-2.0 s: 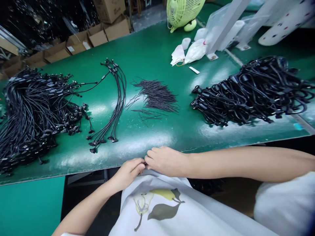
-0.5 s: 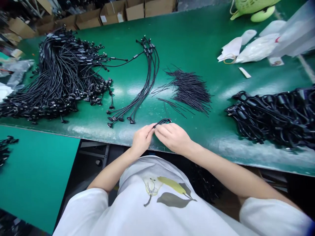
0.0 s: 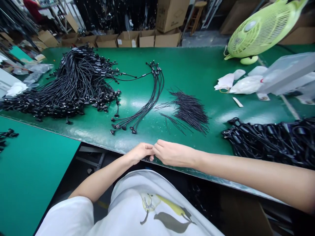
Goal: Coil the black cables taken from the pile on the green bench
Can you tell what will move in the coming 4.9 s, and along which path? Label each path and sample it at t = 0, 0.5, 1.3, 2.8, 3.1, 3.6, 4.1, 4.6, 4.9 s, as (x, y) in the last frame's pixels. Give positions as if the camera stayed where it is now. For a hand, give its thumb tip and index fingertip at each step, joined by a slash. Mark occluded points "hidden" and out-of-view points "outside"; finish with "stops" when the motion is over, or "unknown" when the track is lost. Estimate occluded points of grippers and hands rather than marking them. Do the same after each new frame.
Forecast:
black cable: (149, 157) (155, 137) (150, 146) (164, 135) (164, 135) (168, 138) (165, 137) (169, 141) (169, 141)
left hand: (160, 152)/(155, 156) (155, 132)/(159, 137) (154, 134)/(158, 144) (163, 139)/(162, 132) (162, 142)/(163, 136) (165, 146)/(162, 132) (162, 142)/(163, 143) (166, 148)/(168, 143) (165, 147)/(168, 146)
right hand: (159, 153)/(162, 157) (156, 137)/(157, 140) (155, 147)/(157, 153) (170, 139)/(171, 140) (169, 137)/(167, 138) (165, 131)/(168, 131) (165, 138)/(168, 127) (170, 131)/(165, 138) (169, 138)/(164, 138)

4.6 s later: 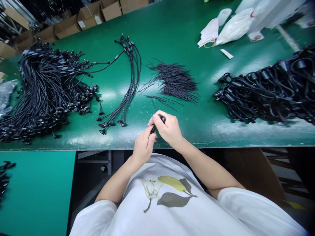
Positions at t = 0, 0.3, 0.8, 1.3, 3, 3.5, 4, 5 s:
black cable: hidden hidden hidden hidden hidden (116, 93) (116, 86) (133, 108)
left hand: (154, 133)/(156, 127) (153, 133)/(157, 129) (159, 132)/(160, 132) (164, 128)/(166, 132) (114, 117)/(114, 114) (105, 121)/(107, 118) (86, 126)/(92, 124) (122, 118)/(128, 118)
right hand: (152, 115)/(151, 124) (152, 124)/(148, 125) (155, 116)/(156, 123) (163, 117)/(158, 113) unknown

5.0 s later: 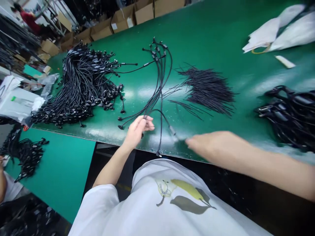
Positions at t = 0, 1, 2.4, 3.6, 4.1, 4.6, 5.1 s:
black cable: (158, 111) (144, 118) (173, 144) (174, 162) (177, 156) (173, 151) (172, 151)
left hand: (148, 119)/(152, 120) (131, 118)/(138, 120) (172, 138)/(178, 149) (177, 166)/(173, 173) (178, 155)/(176, 163) (171, 153)/(173, 160) (170, 154)/(174, 156)
right hand: (190, 144)/(196, 148) (197, 137)/(195, 141) (168, 120)/(168, 122) (183, 162)/(189, 164) (182, 155)/(183, 156) (176, 155)/(176, 144) (174, 153)/(175, 148)

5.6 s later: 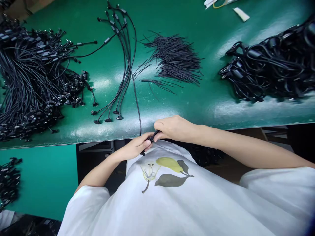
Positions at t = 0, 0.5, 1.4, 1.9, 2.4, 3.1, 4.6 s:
black cable: (152, 138) (140, 129) (146, 115) (144, 122) (147, 125) (149, 122) (147, 105)
thin black twist tie: hidden hidden (140, 116) (137, 119) (143, 124) hidden hidden
left hand: (153, 141)/(154, 144) (140, 131)/(141, 137) (147, 118)/(150, 114) (144, 123)/(148, 125) (148, 127)/(150, 132) (149, 125)/(155, 123) (142, 121)/(151, 124)
right hand: (152, 139)/(158, 132) (166, 100)/(167, 99) (151, 119)/(148, 120) (149, 122)/(138, 112) (150, 122)/(147, 120) (147, 132)/(151, 132) (148, 106)/(153, 113)

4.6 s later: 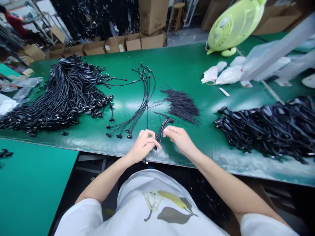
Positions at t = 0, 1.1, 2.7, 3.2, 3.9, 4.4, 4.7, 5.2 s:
black cable: (161, 132) (158, 136) (245, 119) hidden hidden hidden hidden hidden
black cable: (148, 113) (148, 113) (148, 113) (148, 113) (129, 123) (123, 105) (140, 130) (145, 128)
left hand: (155, 143)/(161, 147) (159, 138)/(160, 136) (159, 146)/(160, 134) (143, 130)/(141, 122) (117, 150)/(120, 152) (93, 135)/(103, 137) (121, 133)/(129, 132) (122, 139)/(130, 145)
right hand: (161, 133)/(163, 140) (156, 146)/(163, 158) (243, 124)/(259, 110) (216, 120)/(205, 117) (134, 111)/(135, 112) (159, 116)/(157, 116) (157, 138)/(160, 138) (165, 122)/(164, 120)

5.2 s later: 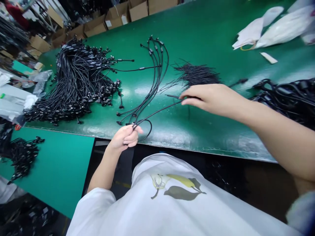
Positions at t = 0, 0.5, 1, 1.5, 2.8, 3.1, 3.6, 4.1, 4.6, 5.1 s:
black cable: (157, 112) (142, 108) (159, 119) (158, 116) (170, 132) (170, 132) (172, 126) (173, 128) (171, 144) (170, 135)
left hand: (133, 126)/(142, 131) (135, 117)/(139, 111) (158, 125)/(160, 132) (151, 117)/(159, 125) (174, 127)/(176, 139) (177, 128)/(178, 136) (177, 126)/(176, 134) (177, 131)/(176, 138) (175, 145)/(173, 147) (175, 132)/(172, 140)

